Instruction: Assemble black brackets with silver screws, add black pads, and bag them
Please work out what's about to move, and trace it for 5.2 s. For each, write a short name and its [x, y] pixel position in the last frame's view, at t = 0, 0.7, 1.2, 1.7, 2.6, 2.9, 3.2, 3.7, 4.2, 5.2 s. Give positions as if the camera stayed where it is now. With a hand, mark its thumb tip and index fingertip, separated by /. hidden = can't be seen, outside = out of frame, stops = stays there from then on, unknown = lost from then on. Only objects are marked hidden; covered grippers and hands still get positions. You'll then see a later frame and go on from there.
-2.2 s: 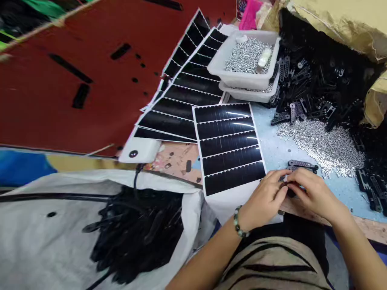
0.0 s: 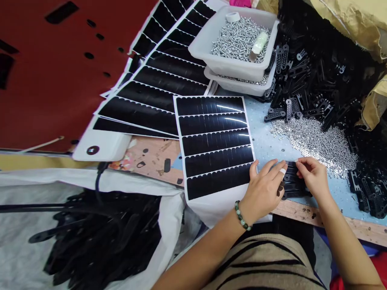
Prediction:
bunch of black brackets: [293, 180] [293, 181] [294, 180] [300, 191] [298, 187] [297, 187] [295, 183] [294, 181] stops
left hand: [279, 184]/[290, 168] [291, 195]/[296, 164] [292, 192]/[300, 166] [301, 192]/[302, 195] [283, 186]/[299, 167] [293, 194]/[284, 158] [292, 204]/[296, 181] [287, 213]/[298, 202] [286, 216]/[297, 201] [284, 209]/[292, 195]
right hand: [296, 162]/[295, 164] [295, 182]/[292, 167] [298, 188]/[296, 169] [315, 188]/[305, 172] [298, 184]/[293, 175] [316, 187]/[314, 184] [310, 189]/[308, 188] [303, 193]/[302, 193] [303, 194]/[306, 190] [300, 187]/[296, 187]

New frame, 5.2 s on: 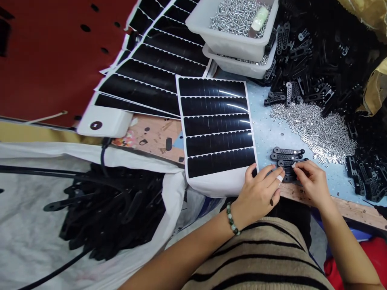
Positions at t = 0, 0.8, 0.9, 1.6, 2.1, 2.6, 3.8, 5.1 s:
left hand: [279, 188]/[288, 177] [282, 195]/[284, 170] [284, 195]/[284, 164] [281, 182]/[286, 171] [277, 186]/[287, 173] [238, 190]/[238, 172] [258, 173]/[274, 169] [269, 166]/[273, 148]
right hand: [296, 169]/[292, 169] [286, 191]/[283, 193] [297, 176]/[296, 177] [296, 161]/[298, 166] [297, 159]/[307, 155] [251, 189]/[242, 178] [274, 173]/[276, 172] [285, 163]/[285, 163]

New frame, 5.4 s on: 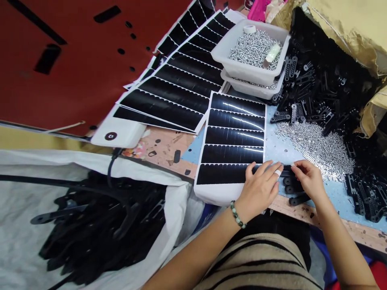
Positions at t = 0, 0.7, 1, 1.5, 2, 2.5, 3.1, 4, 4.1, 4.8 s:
bunch of black brackets: [293, 183] [295, 184] [300, 185] [296, 179] [278, 188] hidden hidden hidden hidden hidden
black plastic bracket: hidden hidden hidden hidden hidden [293, 115] [304, 162] [314, 169] [316, 172] [306, 165]
left hand: [277, 180]/[284, 169] [278, 180]/[288, 170] [292, 194]/[291, 164] [294, 191]/[296, 169] [275, 199]/[275, 167] [213, 227]/[219, 206] [303, 165]/[301, 168] [316, 177]/[308, 172] [318, 178]/[310, 175] [307, 170]/[309, 168]
right hand: [292, 166]/[292, 168] [291, 163]/[294, 162] [301, 189]/[313, 168] [296, 187]/[293, 171] [317, 181]/[318, 169] [293, 121]/[294, 115] [354, 156]/[350, 151] [321, 170]/[316, 172] [323, 172]/[318, 173] [319, 181]/[317, 177]

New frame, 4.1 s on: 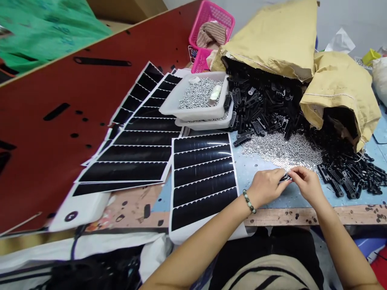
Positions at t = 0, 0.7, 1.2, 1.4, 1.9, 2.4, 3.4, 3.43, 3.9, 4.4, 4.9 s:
black plastic bracket: [283, 176] [273, 173] [287, 186] [280, 189] [274, 188] [274, 188] [274, 188] [274, 188] [274, 188] [274, 188] [272, 193]
black plastic bracket: hidden hidden hidden [296, 141] [280, 155] [270, 156] [276, 166] [277, 167] [280, 181] [276, 182] [268, 184]
left hand: [289, 181]/[283, 181] [278, 178]/[280, 175] [280, 189]/[281, 191] [279, 192]/[283, 190] [274, 159]/[276, 156] [273, 156]/[273, 153] [278, 168]/[278, 167] [279, 169]/[279, 169] [279, 181]/[283, 183] [271, 177]/[273, 174] [263, 195]/[264, 191]
right hand: [289, 173]/[288, 176] [293, 183]/[291, 180] [291, 185]/[290, 180] [289, 143]/[296, 136] [291, 151]/[283, 143] [292, 142]/[290, 131] [286, 180]/[286, 183] [287, 179]/[287, 180] [288, 191]/[281, 190] [286, 190]/[289, 187] [289, 204]/[282, 200]

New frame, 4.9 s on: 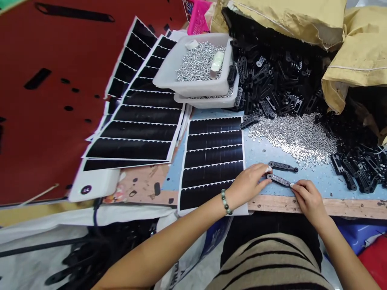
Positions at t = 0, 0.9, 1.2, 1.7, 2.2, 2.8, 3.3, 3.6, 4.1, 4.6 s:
black plastic bracket: [250, 122] [250, 122] [256, 120] [266, 134] [282, 135] [279, 145] [279, 143] [275, 146] [285, 159] [284, 160]
left hand: [270, 181]/[271, 177] [282, 187]/[282, 169] [246, 135]/[243, 123] [270, 134]/[266, 139] [289, 138]/[287, 134] [282, 146]/[279, 149] [282, 145]/[281, 147] [277, 149]/[277, 150] [284, 160]/[286, 160] [283, 158]/[286, 159]
right hand: [296, 191]/[289, 187] [262, 132]/[256, 124] [261, 127]/[258, 122] [322, 116]/[323, 115] [290, 135]/[294, 134] [292, 159]/[293, 162] [287, 158]/[283, 154] [290, 160]/[292, 160] [295, 164]/[290, 160] [295, 164]/[290, 160]

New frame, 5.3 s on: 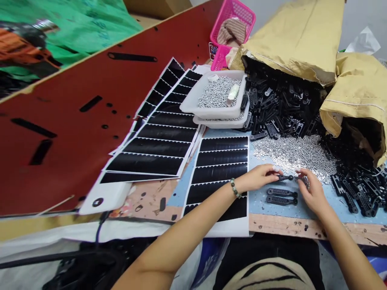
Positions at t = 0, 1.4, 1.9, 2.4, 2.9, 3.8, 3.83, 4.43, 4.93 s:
black plastic bracket: [283, 177] [283, 190] [275, 190] stops
black plastic bracket: hidden hidden hidden [295, 137] [280, 159] [298, 150] [299, 150] [285, 155] [272, 155]
left hand: [279, 179]/[284, 176] [281, 188]/[283, 190] [278, 169]/[278, 169] [285, 148]/[284, 135] [286, 163]/[280, 166] [300, 155]/[299, 156] [300, 156]/[300, 156] [291, 159]/[286, 163] [273, 159]/[270, 163]
right hand: [299, 182]/[295, 172] [286, 175]/[286, 166] [283, 151]/[282, 151] [296, 142]/[292, 138] [332, 142]/[332, 136] [312, 154]/[312, 148] [309, 156]/[308, 148] [291, 154]/[290, 152] [275, 166]/[275, 163]

